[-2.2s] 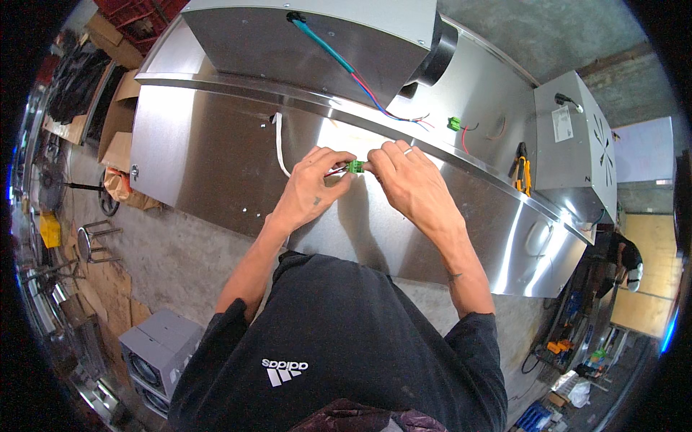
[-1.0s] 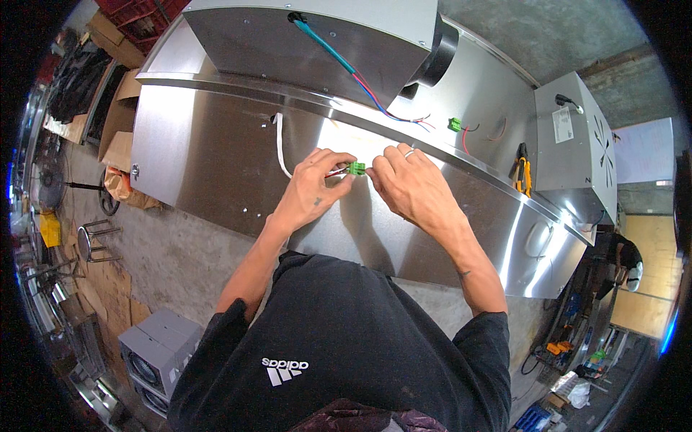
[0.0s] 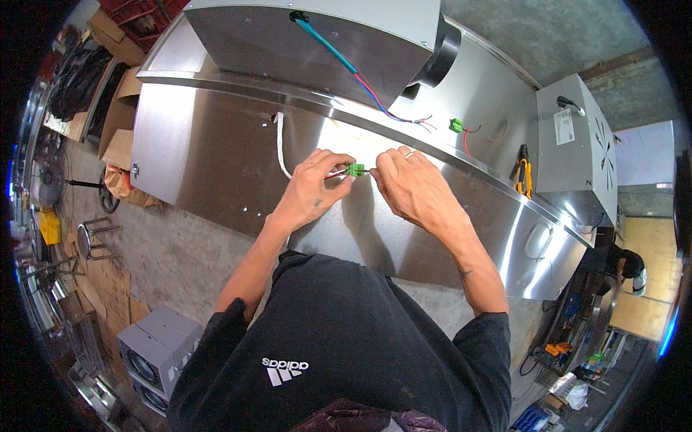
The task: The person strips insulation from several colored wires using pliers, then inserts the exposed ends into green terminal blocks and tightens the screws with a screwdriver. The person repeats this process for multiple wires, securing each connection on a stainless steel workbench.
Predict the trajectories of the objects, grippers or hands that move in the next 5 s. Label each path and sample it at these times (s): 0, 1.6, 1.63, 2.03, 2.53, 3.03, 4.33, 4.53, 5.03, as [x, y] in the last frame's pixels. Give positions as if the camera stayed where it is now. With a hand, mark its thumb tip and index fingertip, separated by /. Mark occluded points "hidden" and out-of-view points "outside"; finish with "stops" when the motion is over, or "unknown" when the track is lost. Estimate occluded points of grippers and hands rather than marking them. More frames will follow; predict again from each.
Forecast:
green terminal block: [356, 170] [354, 175] [354, 175] [353, 156] [350, 155] [356, 156] [351, 152] [348, 152] [345, 156]
small screwdriver: [371, 171] [370, 178] [371, 178] [374, 167] [377, 153] [385, 153] [380, 146] [377, 145] [373, 148]
white sheathed cable: [284, 170] [283, 175] [284, 175] [284, 165] [281, 156] [286, 153] [280, 135] [281, 136] [278, 144]
left hand: [351, 180]/[352, 161] [350, 188]/[352, 168] [350, 188]/[352, 168] [347, 171]/[344, 151] [345, 167]/[344, 148] [335, 161]/[332, 159] [328, 150]/[329, 147] [328, 149]/[326, 144] [324, 154]/[323, 142]
right hand: [376, 177]/[388, 170] [371, 174]/[391, 188] [371, 173]/[391, 189] [405, 139]/[400, 153] [359, 153]/[363, 138] [364, 152]/[370, 138] [350, 158]/[360, 136] [348, 157]/[361, 134] [343, 161]/[357, 138]

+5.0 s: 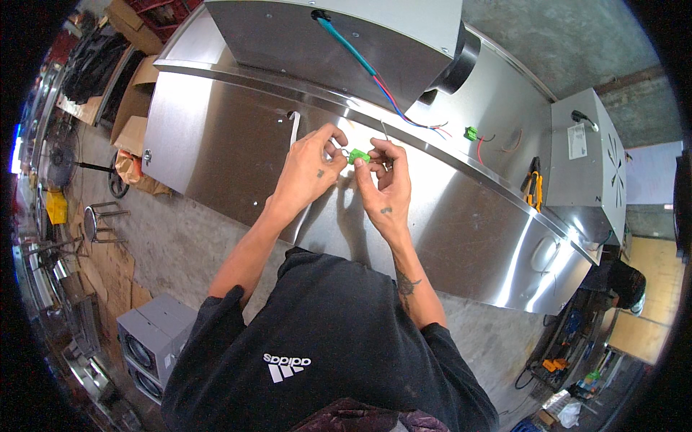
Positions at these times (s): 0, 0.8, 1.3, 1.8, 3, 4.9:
left hand: [339, 153]/[338, 142] [340, 152]/[344, 145] [341, 145]/[344, 137] [343, 147]/[343, 142] [346, 156]/[342, 145] [350, 174]/[349, 148]
right hand: [357, 162]/[373, 140] [367, 154]/[382, 134] [374, 150]/[383, 135] [368, 151]/[377, 134] [361, 152]/[376, 131] [384, 153]/[376, 142]

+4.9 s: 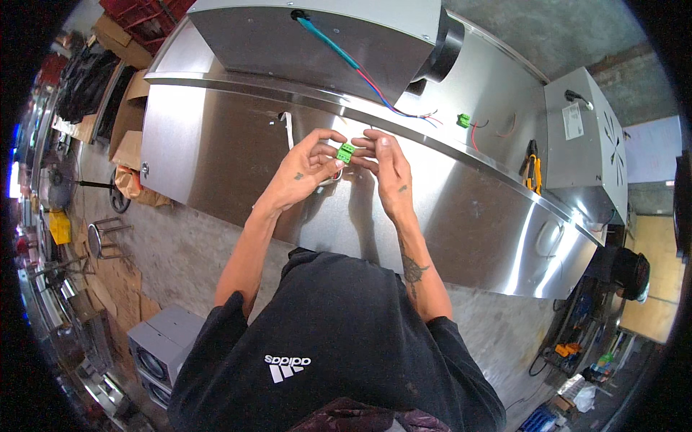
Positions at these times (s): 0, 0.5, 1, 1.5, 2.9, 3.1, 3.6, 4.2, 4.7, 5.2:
small screwdriver: hidden [378, 158] [374, 159] [358, 156] [362, 158] [361, 159] [361, 161] [367, 164] [361, 162] hidden
white sheathed cable: [291, 146] [290, 143] [290, 143] [289, 151] [288, 155] [286, 157] [287, 157] [290, 162] [290, 164] [290, 146]
right hand: [376, 141]/[367, 131] [373, 161]/[373, 150] [367, 165]/[365, 154] [372, 176]/[361, 160] [365, 163]/[378, 161] [361, 165]/[374, 165] [361, 167]/[375, 165] [362, 168]/[376, 166] [361, 162]/[375, 169] [379, 147]/[371, 125]

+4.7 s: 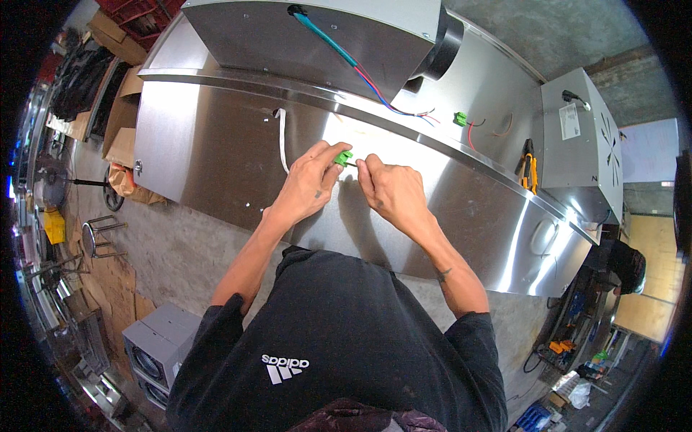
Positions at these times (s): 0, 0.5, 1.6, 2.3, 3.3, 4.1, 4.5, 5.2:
green terminal block: [344, 158] [343, 148] [353, 148] [351, 148] [346, 144] [341, 150] stops
small screwdriver: [358, 165] hidden [374, 145] [371, 146] [363, 136] [361, 147] stops
white sheathed cable: [285, 167] [286, 149] [289, 148] [284, 148] [283, 135] [283, 145] stops
left hand: [339, 168]/[348, 147] [337, 164]/[344, 133] [342, 168]/[339, 163] [333, 157]/[330, 156] [325, 158]/[314, 142] [329, 162]/[322, 154] stops
right hand: [358, 165]/[372, 172] [376, 150]/[368, 127] [357, 142]/[373, 126] [356, 144]/[370, 129] [358, 137]/[348, 131] [347, 143]/[340, 143] [345, 144]/[340, 142] [341, 145]/[341, 143]

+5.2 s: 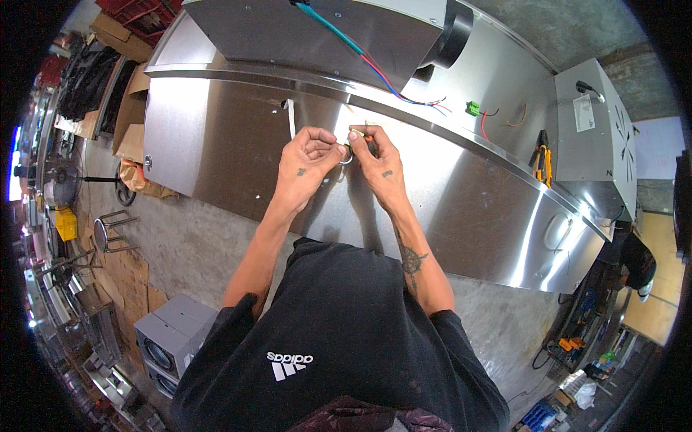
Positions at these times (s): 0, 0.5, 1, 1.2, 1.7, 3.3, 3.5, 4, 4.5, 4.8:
green terminal block: [351, 138] [353, 139] [348, 141] [350, 141] [352, 142] [355, 159] [353, 155] [355, 151] stops
small screwdriver: [369, 139] [366, 139] [375, 147] [370, 152] [361, 149] [370, 166] stops
white sheathed cable: [293, 135] [294, 141] [289, 146] [289, 149] [289, 156] [294, 166] [294, 161] stops
left hand: [342, 149]/[333, 140] [350, 157]/[351, 130] [345, 154]/[350, 131] [346, 153]/[351, 129] [344, 153]/[354, 130] [348, 167]/[358, 147] [347, 165]/[357, 145] stops
right hand: [351, 135]/[351, 133] [351, 138]/[359, 126] [370, 149]/[374, 141] [368, 158]/[371, 148] [374, 166]/[365, 153] [364, 164]/[380, 164] stops

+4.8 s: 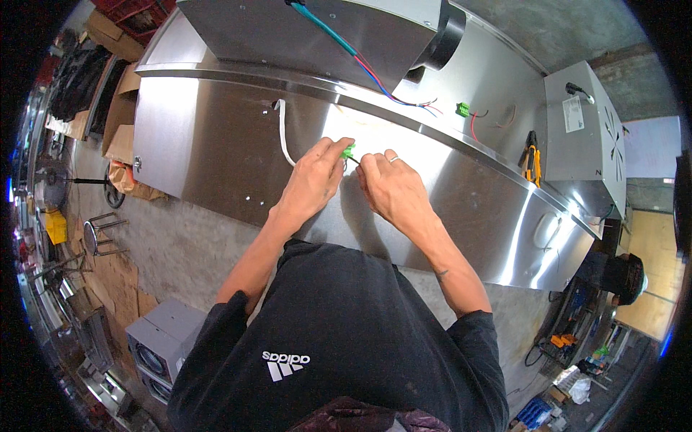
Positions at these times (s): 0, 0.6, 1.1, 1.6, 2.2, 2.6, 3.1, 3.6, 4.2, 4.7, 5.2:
small screwdriver: [359, 163] [358, 164] hidden hidden hidden [530, 148] stops
white sheathed cable: [289, 159] [289, 159] [287, 151] [304, 145] [305, 151] stops
bundle of colored wires with teal sleeve: [356, 56] [356, 56] [356, 56] [356, 56] [353, 61] [353, 75] [342, 93] [340, 94] [347, 99] [315, 88] [319, 77]
yellow-handled pliers: [532, 158] [532, 158] [532, 158] [532, 158] [532, 158] [532, 158] [532, 158] [532, 158] [532, 158] [532, 158] [546, 161]
left hand: [340, 163]/[350, 141] [341, 166]/[350, 145] [341, 161]/[346, 135] [341, 156]/[343, 136] [402, 112]/[417, 96] [403, 136]/[410, 126] [365, 167]/[367, 155] [361, 180]/[370, 174] [332, 119]/[331, 96] [359, 119]/[354, 115] [358, 101]/[356, 102]
right hand: [359, 169]/[373, 168] [362, 164]/[370, 172] [359, 146]/[349, 141] [362, 142]/[355, 146] [485, 147]/[503, 138] [425, 143]/[435, 117] [378, 176]/[369, 182] [375, 190]/[362, 200] [382, 186]/[368, 200] [494, 131]/[494, 129] [535, 160]/[546, 164]

